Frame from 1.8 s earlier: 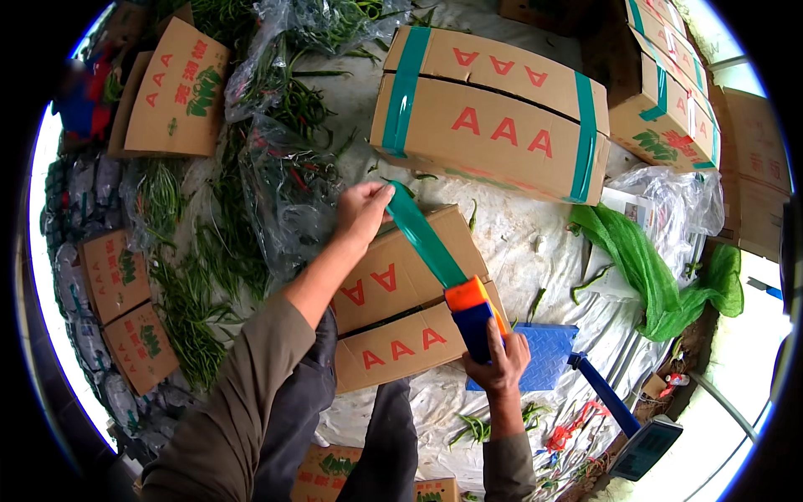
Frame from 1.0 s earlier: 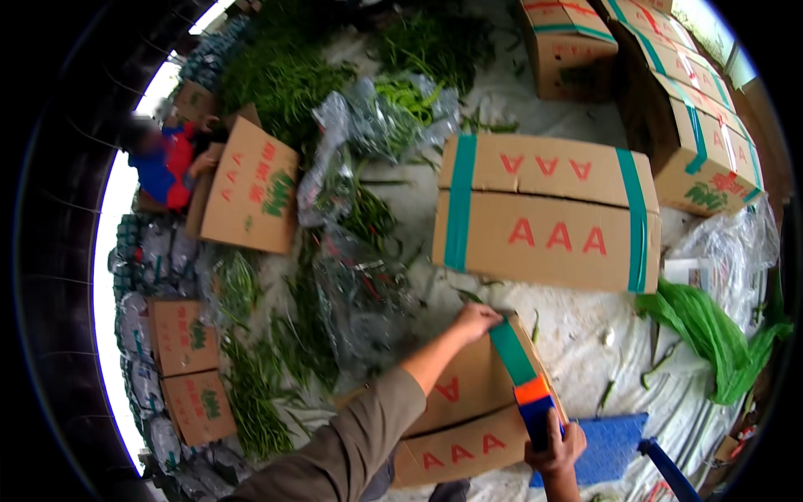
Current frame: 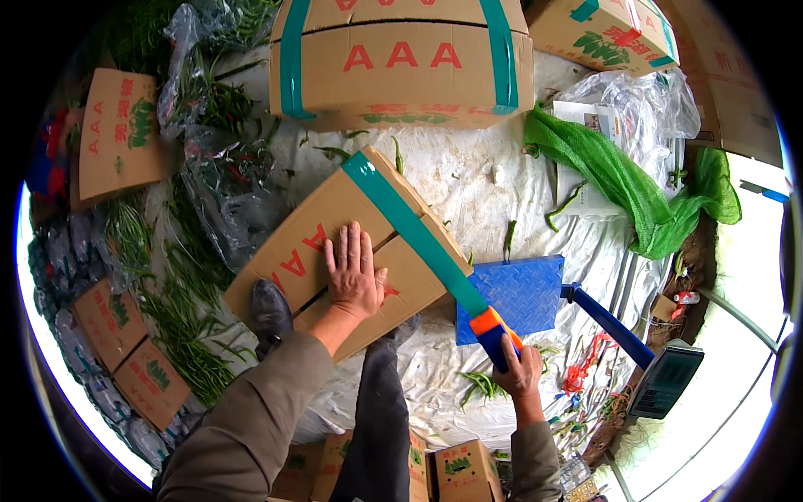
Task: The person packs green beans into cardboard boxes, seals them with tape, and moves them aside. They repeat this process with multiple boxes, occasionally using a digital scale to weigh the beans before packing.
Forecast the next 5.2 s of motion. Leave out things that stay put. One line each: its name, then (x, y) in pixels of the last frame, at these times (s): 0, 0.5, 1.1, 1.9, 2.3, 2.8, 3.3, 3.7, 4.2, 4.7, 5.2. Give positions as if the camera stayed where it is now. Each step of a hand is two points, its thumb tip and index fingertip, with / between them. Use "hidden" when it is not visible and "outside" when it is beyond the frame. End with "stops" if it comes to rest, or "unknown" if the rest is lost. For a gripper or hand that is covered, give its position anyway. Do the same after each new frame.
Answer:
orange and blue tape dispenser: (496, 336) (441, 321) (309, 484) (221, 394) (277, 356) (274, 357) (303, 379) (348, 379) (368, 420) (406, 466) outside
AAA cardboard box with green tape: (351, 257) (351, 257) (351, 257) (351, 257) (351, 257) (331, 282) (330, 276) (326, 272) (320, 262) (402, 212) (402, 212)
left hand: (384, 270)/(364, 232) (386, 268)/(365, 230) (291, 365)/(321, 364) (211, 274)/(215, 279) (265, 251)/(266, 252) (253, 311)/(268, 313) (248, 313)/(261, 311) (242, 314)/(247, 307) (257, 307)/(264, 308) (203, 361)/(213, 363) (211, 386)/(218, 381)
right hand: (504, 359)/(503, 334) (443, 296)/(455, 288) (365, 428)/(397, 423) (295, 390)/(295, 367) (310, 372)/(315, 356) (309, 374)/(315, 358) (337, 396)/(331, 376) (365, 396)/(367, 375) (397, 402)/(413, 397) (414, 393)/(431, 380) (478, 414)/(478, 400)

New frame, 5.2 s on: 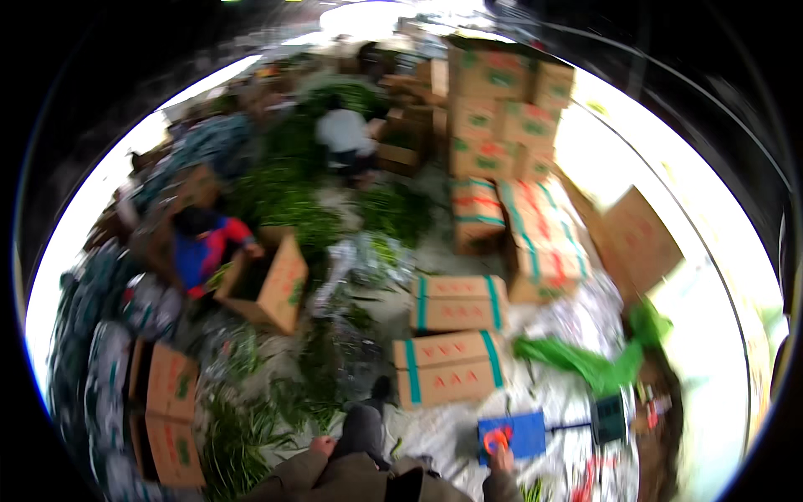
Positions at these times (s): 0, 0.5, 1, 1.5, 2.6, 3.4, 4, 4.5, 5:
orange and blue tape dispenser: (497, 439) (452, 473) (410, 416) (419, 346) hidden (426, 357) stops
AAA cardboard box of green beans: hidden outside outside outside outside outside (514, 480) (528, 443) (531, 439)
left hand: (340, 443)/(340, 446) (396, 431)/(401, 424) (398, 415)/(403, 411) (417, 362)/(417, 356) outside outside (553, 416)/(539, 426) (551, 369)/(538, 385) (555, 366)/(541, 382)
right hand: (497, 447)/(497, 448) (441, 479)/(440, 486) (381, 468)/(386, 474) outside outside outside outside (492, 499)/outside (488, 499)/outside

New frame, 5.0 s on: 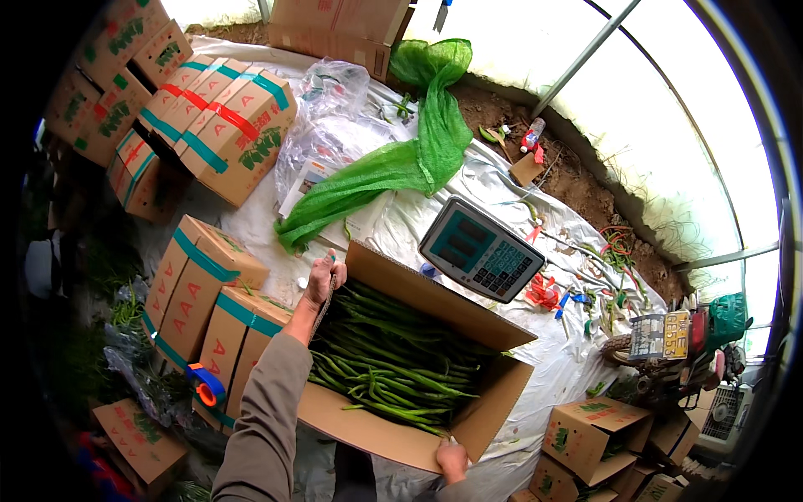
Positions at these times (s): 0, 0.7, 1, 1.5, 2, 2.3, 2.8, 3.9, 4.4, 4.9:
handful of green beans: hidden hidden hidden hidden hidden (410, 388) (404, 386) (465, 447) outside (553, 495)
left hand: (324, 250)/(331, 284) (258, 465)/(264, 479) (304, 500)/outside (256, 418)/(264, 423) (329, 494)/(332, 494) outside (336, 501)/(343, 501) (346, 486)/(352, 485) (407, 485)/(408, 483) (441, 500)/(439, 500)
right hand: (442, 439)/(450, 448) (501, 464)/(504, 469) (515, 461)/(519, 462) (454, 469)/(457, 459) (433, 434)/(438, 416) (404, 418)/(413, 385) (401, 404)/(406, 380) (447, 449)/(454, 436) (497, 496)/(524, 492) (522, 495)/(549, 484)

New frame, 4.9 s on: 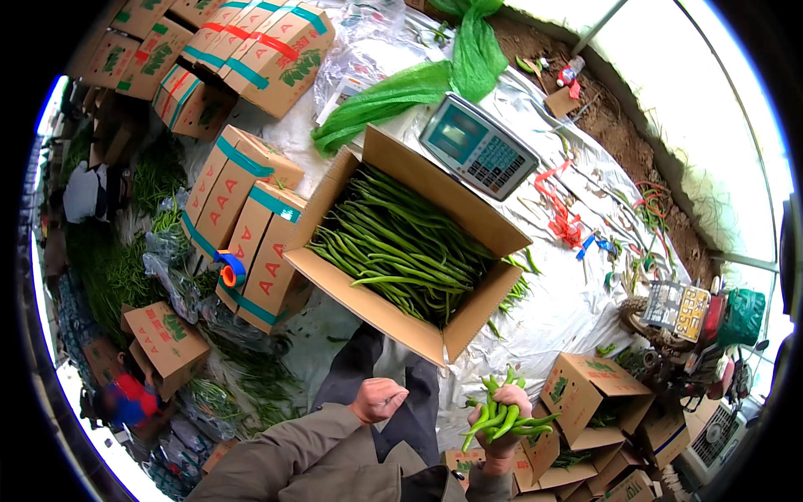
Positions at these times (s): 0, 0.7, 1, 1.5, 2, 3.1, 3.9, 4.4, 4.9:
handful of green beans: (506, 414) (518, 429) (504, 431) (497, 428) (494, 402) (440, 360) (418, 373) (447, 385) (485, 392)
handful of long green beans: hidden hidden hidden hidden hidden (395, 202) (399, 188) (363, 193) (366, 283)
left hand: (405, 393)/(404, 393) (440, 280)/(455, 265) (444, 282)/(450, 267) (435, 294)/(445, 278) (453, 303)/(464, 294) (392, 218)/(409, 194) (384, 192)/(398, 182) (324, 210)/(335, 187) (380, 303)/(376, 293)
right hand: (478, 406)/(505, 399) (493, 425)/(517, 416) (480, 425)/(503, 417) (472, 421)/(495, 415) (471, 409)/(487, 399) (421, 375)/(443, 364) (398, 383)/(421, 374) (424, 395)/(446, 384) (463, 401)/(480, 385)

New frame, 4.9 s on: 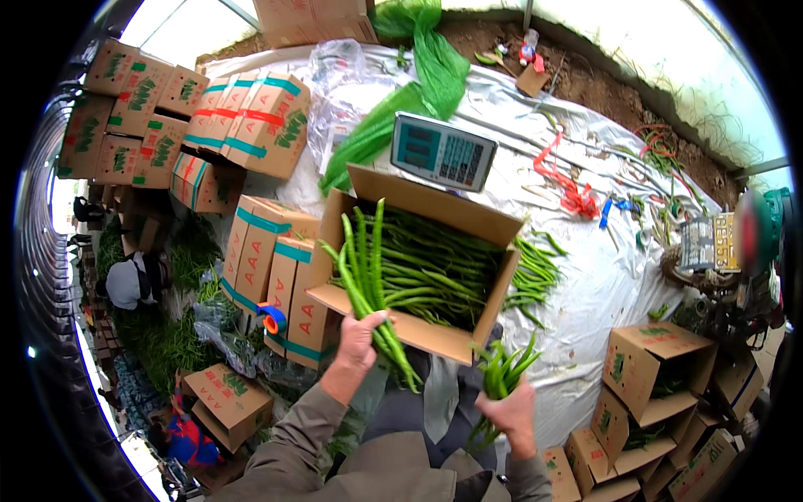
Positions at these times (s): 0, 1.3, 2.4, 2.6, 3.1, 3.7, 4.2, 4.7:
AAA cardboard box of green beans: (418, 266) (418, 266) (418, 266) (424, 261) (424, 261) (359, 261) (232, 232) (221, 247)
handful of green beans: (503, 379) (534, 299) hidden hidden hidden hidden hidden hidden
handful of long green beans: (370, 299) (530, 317) hidden hidden hidden hidden hidden hidden
left hand: (385, 313)/(383, 306) (544, 317)/(546, 313) (317, 315)/(317, 308) (328, 287)/(326, 286) (311, 296)/(328, 300) (233, 298)/(249, 311) (156, 312)/(167, 311) (168, 320)/(177, 319)
right hand: (483, 392)/(500, 373) (530, 304)/(532, 286) (533, 280)/(536, 274) (537, 254)/(540, 242) (554, 236)/(540, 249) (434, 246)/(432, 251) (280, 152)/(284, 166) (250, 153)/(256, 167)

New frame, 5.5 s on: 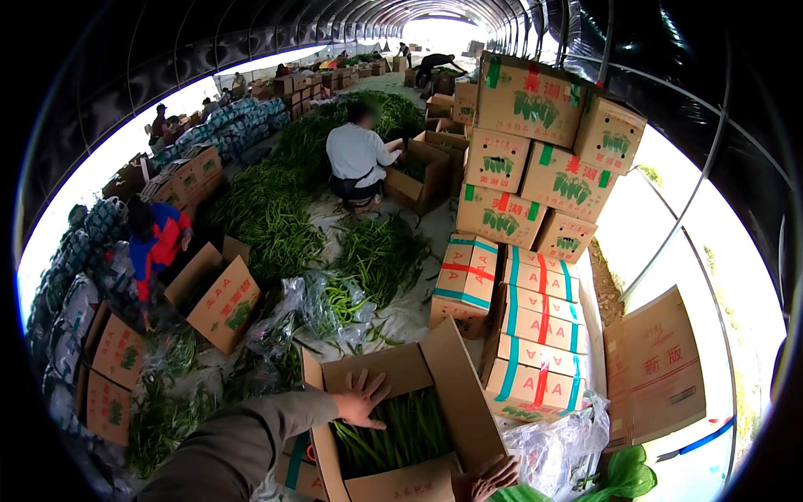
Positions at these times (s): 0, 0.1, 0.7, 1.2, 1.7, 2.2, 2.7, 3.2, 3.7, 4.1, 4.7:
orange and blue tape dispenser: (319, 450) (319, 450) (319, 450) (319, 450) (319, 450) (319, 450) (319, 450) (319, 450) (319, 450) (323, 447) (263, 437)
AAA cardboard box of green beans: (399, 424) (395, 423) (393, 439) (395, 434) (391, 431) (391, 427) (387, 425) (394, 437) (389, 436) (395, 432) (390, 419)
left hand: (383, 425)/(387, 386) (380, 423)/(384, 386) (377, 401)/(382, 392) (383, 434)/(355, 413) (363, 433)/(338, 422) (371, 442)/(343, 429) (363, 451)/(334, 448) outside outside (342, 457)/(326, 453) (273, 438)/(275, 446)
right hand: (456, 464)/(500, 460) (458, 458)/(505, 450) (382, 493)/(422, 476) (417, 490)/(416, 478) (411, 447)/(444, 407) (408, 447)/(432, 406) (358, 399)/(367, 358) (368, 377)/(370, 353) (373, 387)/(364, 369) (381, 388)/(372, 367) (369, 394)/(353, 384)

